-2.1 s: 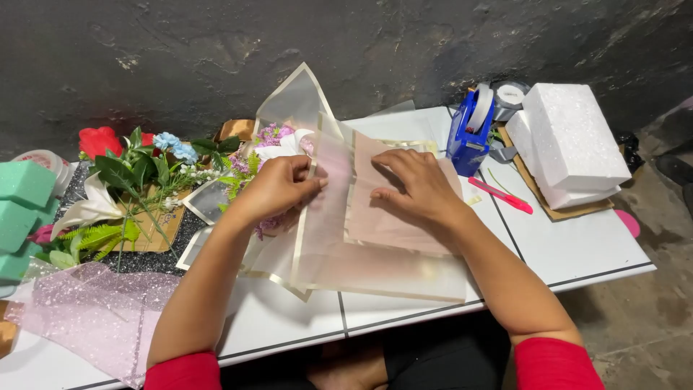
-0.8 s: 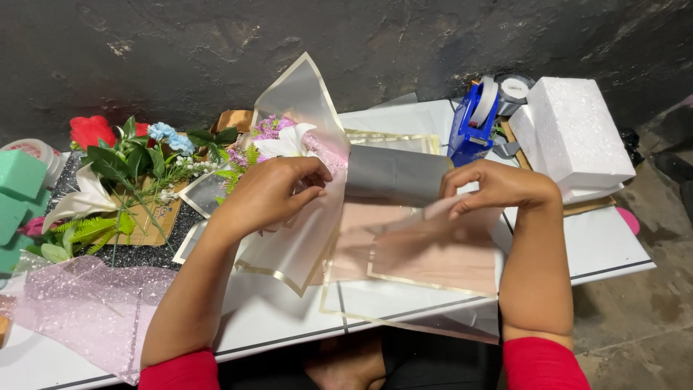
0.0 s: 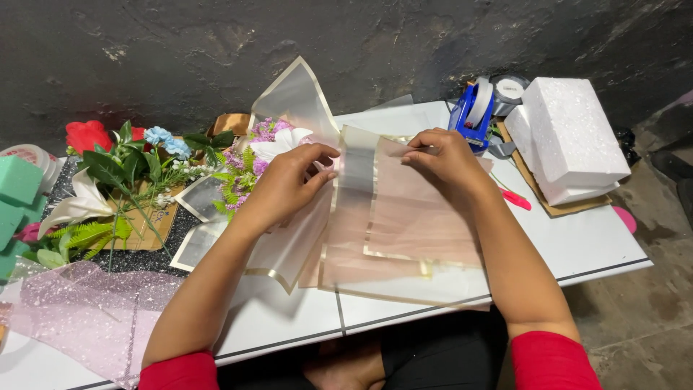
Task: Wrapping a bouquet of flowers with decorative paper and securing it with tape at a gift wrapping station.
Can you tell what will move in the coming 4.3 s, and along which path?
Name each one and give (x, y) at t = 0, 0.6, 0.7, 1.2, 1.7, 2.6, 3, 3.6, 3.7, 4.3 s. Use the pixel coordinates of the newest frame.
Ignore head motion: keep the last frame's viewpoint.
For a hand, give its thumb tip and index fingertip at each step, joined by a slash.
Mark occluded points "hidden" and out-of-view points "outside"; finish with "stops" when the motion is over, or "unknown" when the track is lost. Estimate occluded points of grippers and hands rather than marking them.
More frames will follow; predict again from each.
left hand: (331, 178)/(337, 158) (348, 192)/(345, 181) (349, 191)/(350, 175) (348, 189)/(352, 169) (346, 191)/(351, 171) (340, 200)/(345, 177) (342, 194)/(346, 173) (355, 194)/(369, 168) (353, 197)/(364, 171) (356, 192)/(360, 168)
right hand: (405, 160)/(408, 154) (396, 151)/(404, 147) (394, 152)/(403, 142) (391, 151)/(402, 123) (441, 124)/(439, 119) (372, 169)/(376, 139) (372, 169)/(377, 140) (374, 169)/(376, 139) (385, 156)/(384, 131) (386, 142)/(386, 136)

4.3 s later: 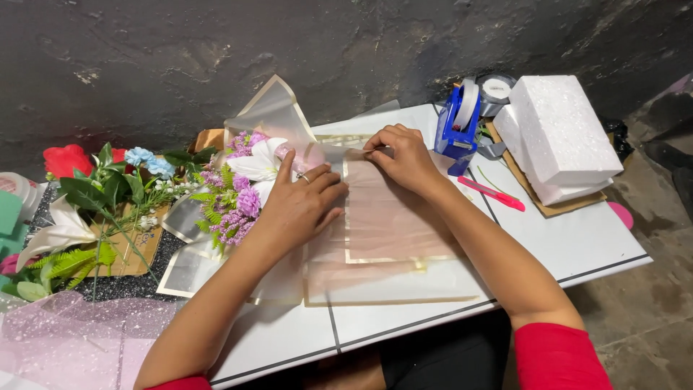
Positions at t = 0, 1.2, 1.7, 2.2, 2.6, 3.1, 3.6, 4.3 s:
layered pink and translucent gold-edged wrapping paper: (383, 225) (383, 223) (384, 225) (386, 225) (386, 224) (386, 227) (384, 244) (382, 225)
left hand: (340, 210)/(342, 185) (324, 202)/(321, 190) (324, 207)/(329, 185) (324, 207)/(329, 184) (325, 206)/(330, 184) (324, 208)/(331, 185) (325, 208)/(326, 188) (323, 210)/(332, 183)
right hand: (369, 156)/(368, 150) (382, 149)/(378, 137) (376, 163)/(376, 151) (383, 166)/(379, 151) (399, 135)/(397, 126) (354, 171)/(360, 138) (354, 190)/(354, 192) (363, 156)/(363, 155)

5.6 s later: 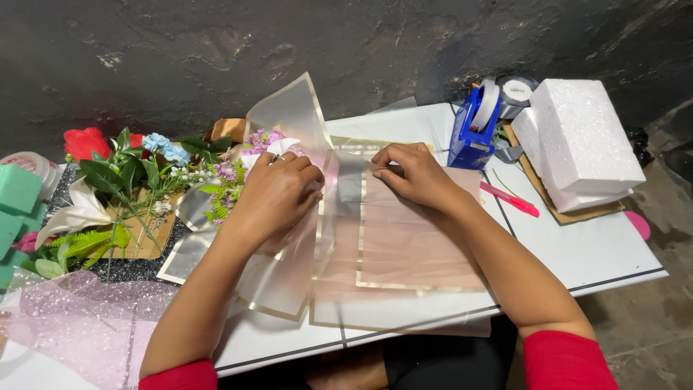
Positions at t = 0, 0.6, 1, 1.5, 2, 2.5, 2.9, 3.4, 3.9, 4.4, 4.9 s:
layered pink and translucent gold-edged wrapping paper: (398, 243) (396, 242) (409, 260) (409, 256) (416, 264) (409, 252) (410, 253) (412, 255) (412, 258) (412, 254) (412, 252)
left hand: (316, 196)/(314, 182) (333, 197)/(329, 160) (325, 193)/(319, 173) (329, 201)/(328, 185) (320, 213)/(325, 196) (326, 207)/(327, 188) (352, 209)/(356, 187) (326, 185)/(324, 174) (330, 181)/(357, 155) (335, 180)/(350, 164) (345, 199)/(354, 186)
right hand: (377, 173)/(382, 171) (371, 172)/(376, 171) (382, 183)/(389, 182) (389, 183)/(394, 180) (408, 190)/(410, 189) (384, 177)/(395, 178) (382, 178)/(392, 173) (380, 183)/(375, 175) (379, 187)/(377, 182) (375, 188)/(375, 178) (382, 184)/(373, 173)

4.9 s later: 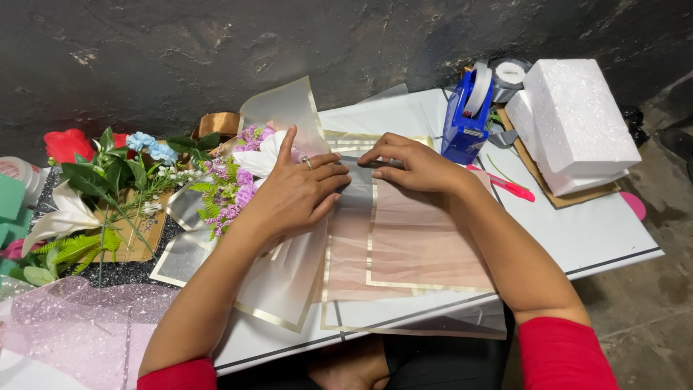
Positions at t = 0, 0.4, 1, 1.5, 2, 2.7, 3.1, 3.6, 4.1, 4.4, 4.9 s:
piece of clear tape: hidden hidden (478, 121) (475, 125) (474, 141) (361, 153) (370, 156) (368, 163) (368, 166) hidden hidden
left hand: (337, 192)/(347, 179) (340, 196)/(347, 184) (342, 197)/(346, 185) (344, 197)/(345, 185) (344, 198)/(345, 186) (344, 198)/(346, 187) (341, 200)/(345, 185) (341, 201)/(346, 185) (343, 203)/(347, 187) (344, 204)/(346, 185) (341, 215)/(336, 183)
right hand: (374, 175)/(365, 165) (382, 174)/(374, 167) (478, 129)/(484, 130) (480, 125)/(483, 128) (474, 147)/(471, 151) (364, 156)/(364, 158) (372, 157)/(373, 158) (369, 164)/(369, 162) (368, 163)/(385, 140) (386, 137)/(390, 131) (371, 211)/(372, 181)

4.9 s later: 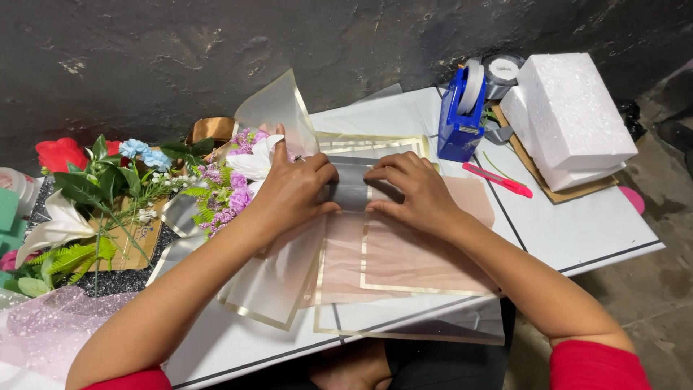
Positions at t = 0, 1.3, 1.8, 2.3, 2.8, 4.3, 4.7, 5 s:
layered pink and translucent gold-edged wrapping paper: (404, 249) (407, 236) (404, 233) (403, 231) (406, 237) (403, 228) stops
left hand: (337, 211)/(331, 179) (334, 172)/(330, 172) (332, 168)/(333, 169) (339, 171)/(335, 181) (339, 215)/(334, 182) (333, 191)/(330, 191) stops
right hand: (366, 206)/(366, 175) (369, 177)/(376, 176) (373, 172)/(388, 176) (375, 192)/(371, 183) (366, 207)/(369, 187) (397, 196)/(410, 189) (434, 204)/(464, 173) (457, 193)/(482, 176)

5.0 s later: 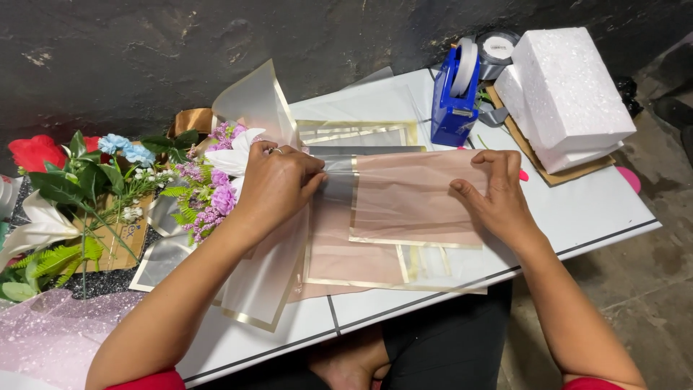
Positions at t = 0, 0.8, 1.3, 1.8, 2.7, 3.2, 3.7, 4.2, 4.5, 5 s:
left hand: (320, 179)/(320, 175) (320, 178)/(319, 176) (319, 171)/(318, 170) (324, 168)/(316, 174) (330, 174)/(328, 177) (338, 172)/(328, 176) (339, 170)/(326, 174) (340, 172)/(328, 174) (337, 170)/(327, 175) (328, 170)/(322, 153)
right hand: (451, 180)/(476, 162) (460, 193)/(461, 178) (464, 176)/(471, 185) (463, 176)/(480, 197) (362, 182)/(370, 179) (364, 190)/(374, 180) (366, 182)/(376, 172) (365, 166)/(375, 171) (363, 160)/(373, 155) (355, 183)/(359, 180)

